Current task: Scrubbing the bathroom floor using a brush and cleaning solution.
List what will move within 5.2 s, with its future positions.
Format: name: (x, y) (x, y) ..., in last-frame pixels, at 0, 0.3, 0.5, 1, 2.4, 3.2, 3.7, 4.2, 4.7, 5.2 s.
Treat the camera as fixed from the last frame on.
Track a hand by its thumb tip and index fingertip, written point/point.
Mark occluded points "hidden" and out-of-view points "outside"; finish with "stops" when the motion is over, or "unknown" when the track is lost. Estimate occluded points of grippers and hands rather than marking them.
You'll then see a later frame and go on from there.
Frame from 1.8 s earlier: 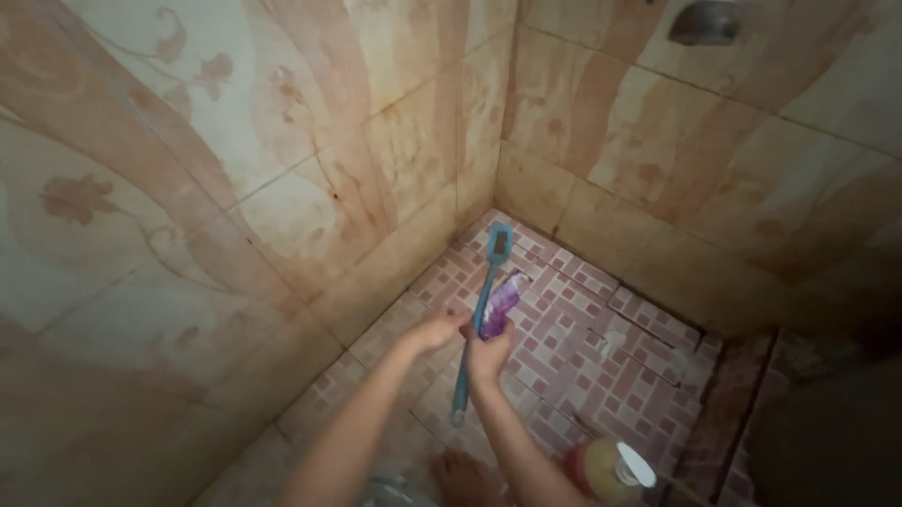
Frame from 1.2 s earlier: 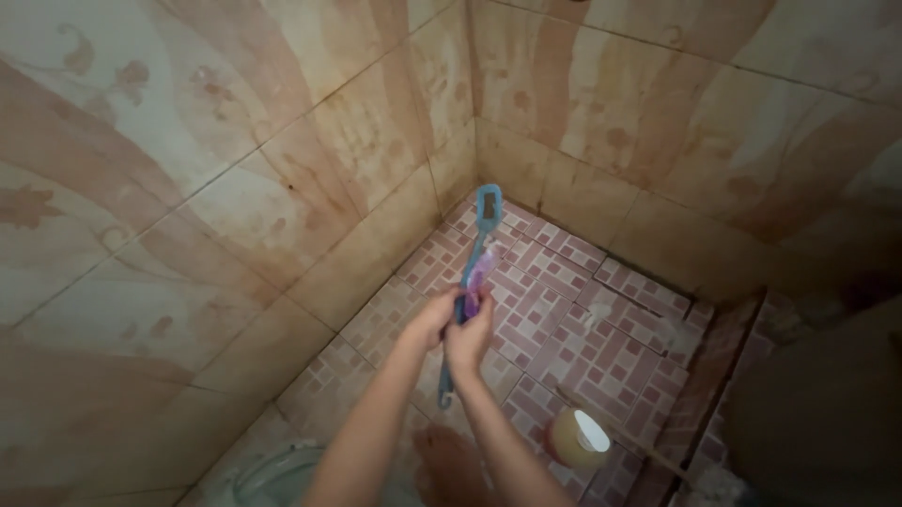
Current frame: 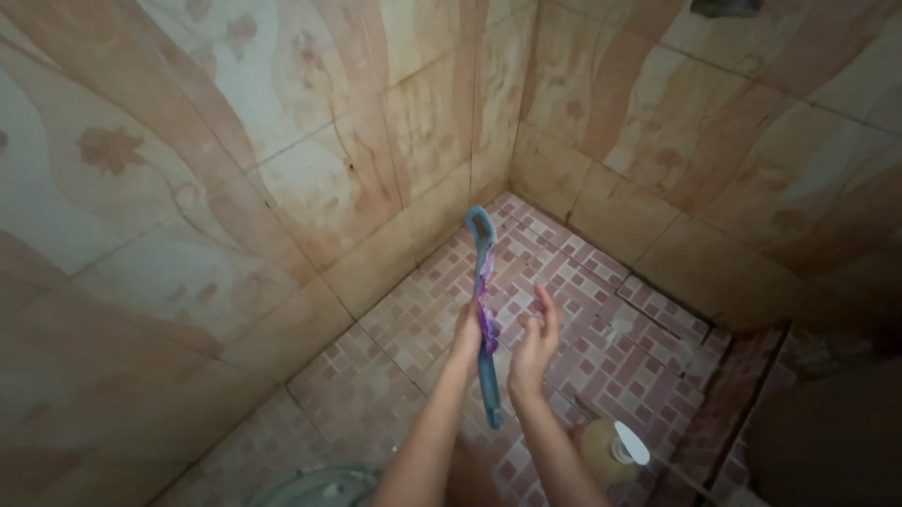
blue long-handled scrub brush: (482, 313) (487, 303) (485, 298) (481, 287) (476, 265) (476, 280) (500, 309) (506, 291) (508, 290) (489, 330)
purple detergent packet: (486, 303) (488, 295) (488, 286) (485, 261) (489, 225) (479, 254) (503, 290) (542, 301) (526, 295) (561, 212)
left hand: (475, 291)/(492, 310) (477, 281)/(495, 296) (475, 274)/(495, 292) (472, 256)/(494, 277) (483, 219)/(505, 240) (466, 249)/(487, 266) (491, 285)/(508, 301) (511, 291)/(503, 287) (509, 296)/(504, 288) (492, 318)/(493, 323)
right hand: (528, 320)/(537, 288) (528, 303)/(538, 277) (522, 284)/(528, 263) (477, 384)/(474, 379) (418, 470)/(414, 450) (539, 310)/(561, 287) (523, 324)/(525, 313) (527, 326)/(515, 324) (534, 311)/(521, 311) (578, 224)/(588, 218)

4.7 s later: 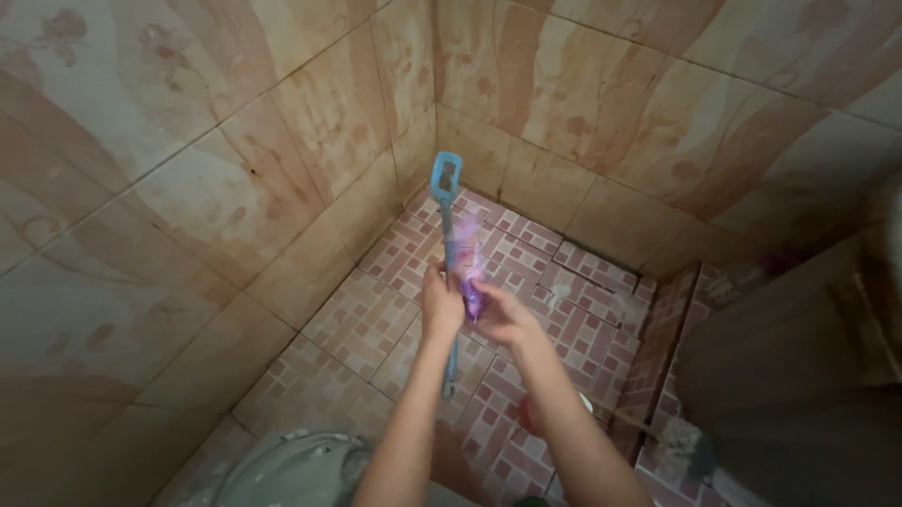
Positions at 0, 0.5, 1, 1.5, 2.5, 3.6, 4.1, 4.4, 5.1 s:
blue long-handled scrub brush: (450, 265) (436, 309) (432, 316) (443, 313) (426, 327) (442, 325) (437, 322) stops
purple detergent packet: (468, 268) (491, 181) (503, 168) (598, 198) (429, 174) (399, 208) (501, 204) (505, 285) (571, 268)
left hand: (451, 270)/(445, 264) (438, 295)/(439, 300) (431, 302)/(432, 304) (443, 299)/(448, 307) (426, 309)/(435, 319) (440, 304)/(444, 312) (434, 301)/(441, 314) (432, 296)/(435, 303) (431, 302)/(435, 313)
right hand: (477, 282)/(465, 284) (508, 191)/(517, 185) (520, 181)/(530, 178) (619, 211)/(633, 208) (454, 180)/(463, 180) (423, 210)/(424, 202) (519, 208)/(525, 204) (530, 273)/(530, 265) (593, 272)/(601, 264)

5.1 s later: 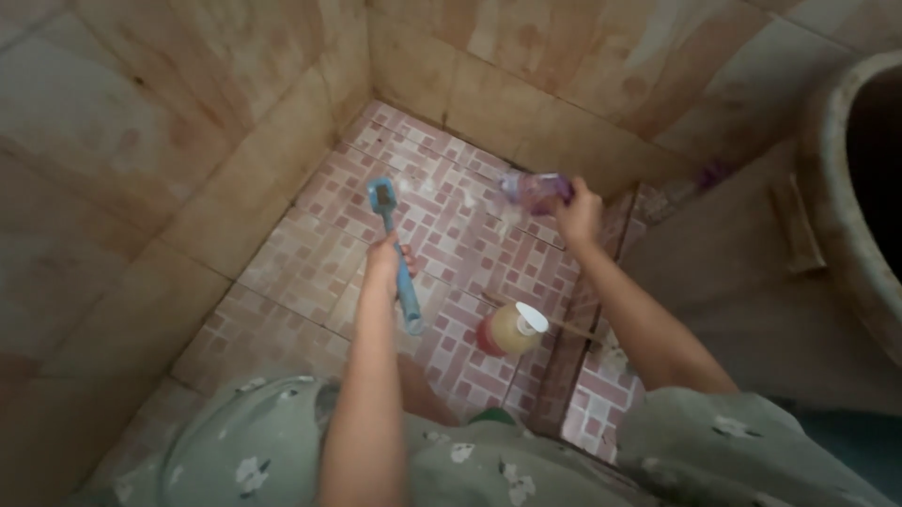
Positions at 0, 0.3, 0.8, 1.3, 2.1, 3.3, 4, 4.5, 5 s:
blue long-handled scrub brush: (395, 249) (398, 253) (405, 255) (411, 249) (439, 237) (436, 246) (490, 261) (577, 281) (653, 322)
purple detergent packet: (537, 192) (558, 188) (545, 149) (557, 151) (679, 297) (685, 402) (693, 397) stops
left hand: (393, 230)/(398, 242) (398, 235)/(403, 245) (403, 235)/(408, 247) (410, 231)/(415, 245) (443, 220)/(444, 233) (441, 227)/(442, 239) (492, 243)/(493, 257) (587, 264)/(582, 275) (645, 305)/(647, 311)
right hand: (559, 195)/(567, 186) (574, 191)/(587, 187) (564, 158)/(578, 155) (557, 175)/(555, 168) (654, 335)/(661, 311) (690, 414)/(699, 407) (678, 402)/(714, 418) (662, 386)/(677, 387) (672, 371)/(667, 356)

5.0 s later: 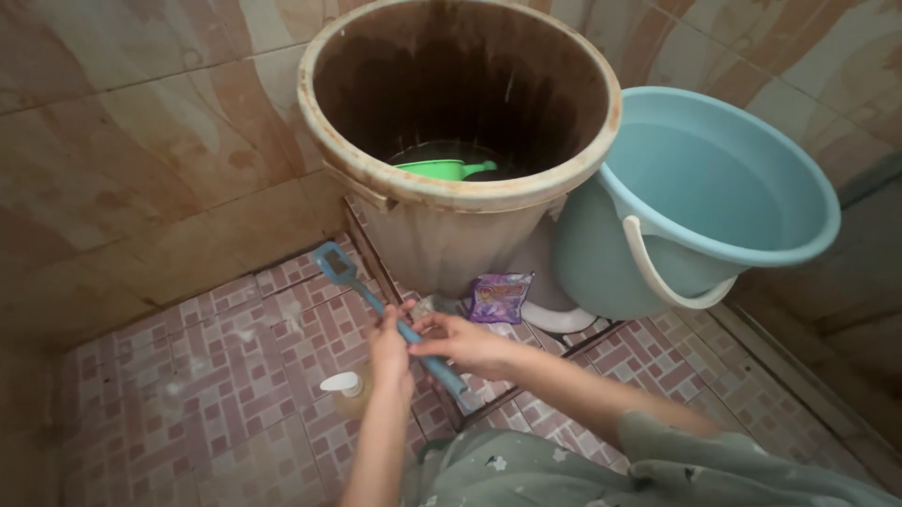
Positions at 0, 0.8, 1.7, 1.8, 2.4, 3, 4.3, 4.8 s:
blue long-handled scrub brush: (392, 320) (181, 445) (167, 450) (184, 451) (172, 439) (144, 439) (133, 457) (128, 435)
left hand: (386, 307)/(397, 306) (199, 423)/(207, 429) (193, 466)/(189, 456) (189, 451)/(196, 451) (162, 469)/(159, 477) (149, 465)/(143, 477) (132, 474)/(134, 478) (140, 482)/(134, 489)
right hand: (414, 350)/(412, 337) (210, 455)/(207, 437) (189, 453)/(187, 445) (207, 467)/(193, 450) (189, 449)/(175, 437) (153, 442)/(184, 450) (140, 464)/(143, 463) (142, 441)/(138, 435)

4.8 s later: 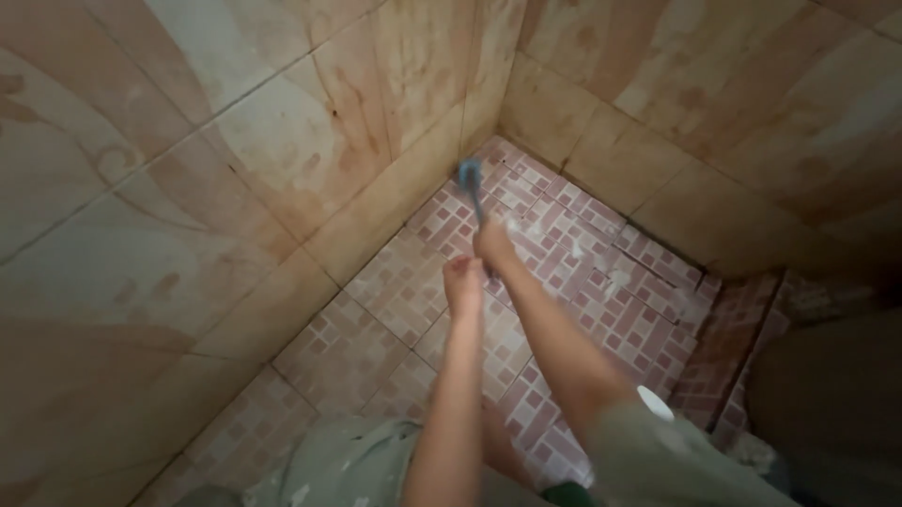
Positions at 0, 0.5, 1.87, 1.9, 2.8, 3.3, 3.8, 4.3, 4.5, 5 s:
blue long-handled scrub brush: (481, 217) (503, 181) (473, 223) (479, 213) (465, 248) (464, 237) (487, 216) (489, 188) (472, 221) (475, 221)
left hand: (475, 260)/(464, 256) (478, 263)/(465, 262) (464, 271)/(470, 272) (466, 270)/(472, 271) (463, 262)/(468, 269) (449, 273)/(460, 273) (452, 263)/(455, 258) (459, 263)/(462, 267) (463, 259)/(471, 267) (461, 272)/(470, 277)
right hand: (482, 230)/(482, 223) (499, 188)/(501, 184) (475, 230)/(472, 229) (479, 221)/(475, 223) (476, 252)/(470, 273) (469, 232)/(464, 240) (485, 223)/(480, 244) (490, 192)/(487, 218) (481, 233)/(476, 257) (477, 238)/(474, 246)

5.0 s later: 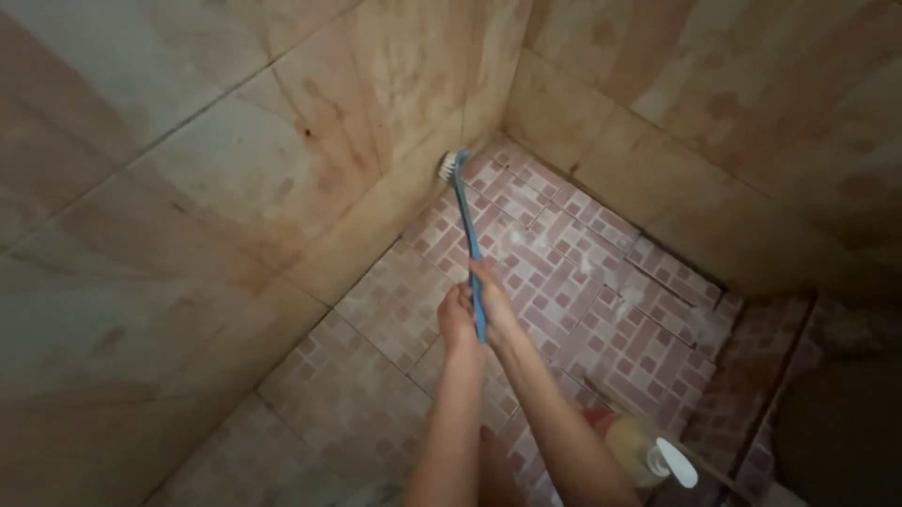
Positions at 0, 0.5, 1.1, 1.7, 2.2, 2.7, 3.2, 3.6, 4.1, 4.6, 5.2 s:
blue long-handled scrub brush: (472, 242) (471, 238) (471, 244) (474, 244) (470, 244) (480, 258) (471, 239) (485, 190) (459, 225) (505, 242) (516, 256)
left hand: (459, 292)/(469, 296) (452, 280)/(466, 282) (450, 277)/(463, 290) (447, 289)/(458, 296) (465, 293)/(475, 292) (436, 308)/(442, 303) (440, 291)/(453, 291) (450, 292)/(458, 295) (441, 303)/(444, 310) (443, 298)/(448, 296) (454, 284)/(459, 289)
right hand: (475, 260)/(471, 269) (476, 250)/(474, 266) (472, 256)/(470, 264) (474, 259)/(474, 278) (476, 261)/(475, 279) (487, 266)/(495, 300) (484, 252)/(468, 264) (481, 190)/(478, 201) (453, 227)/(464, 247) (511, 255)/(509, 237) (533, 272)/(529, 256)

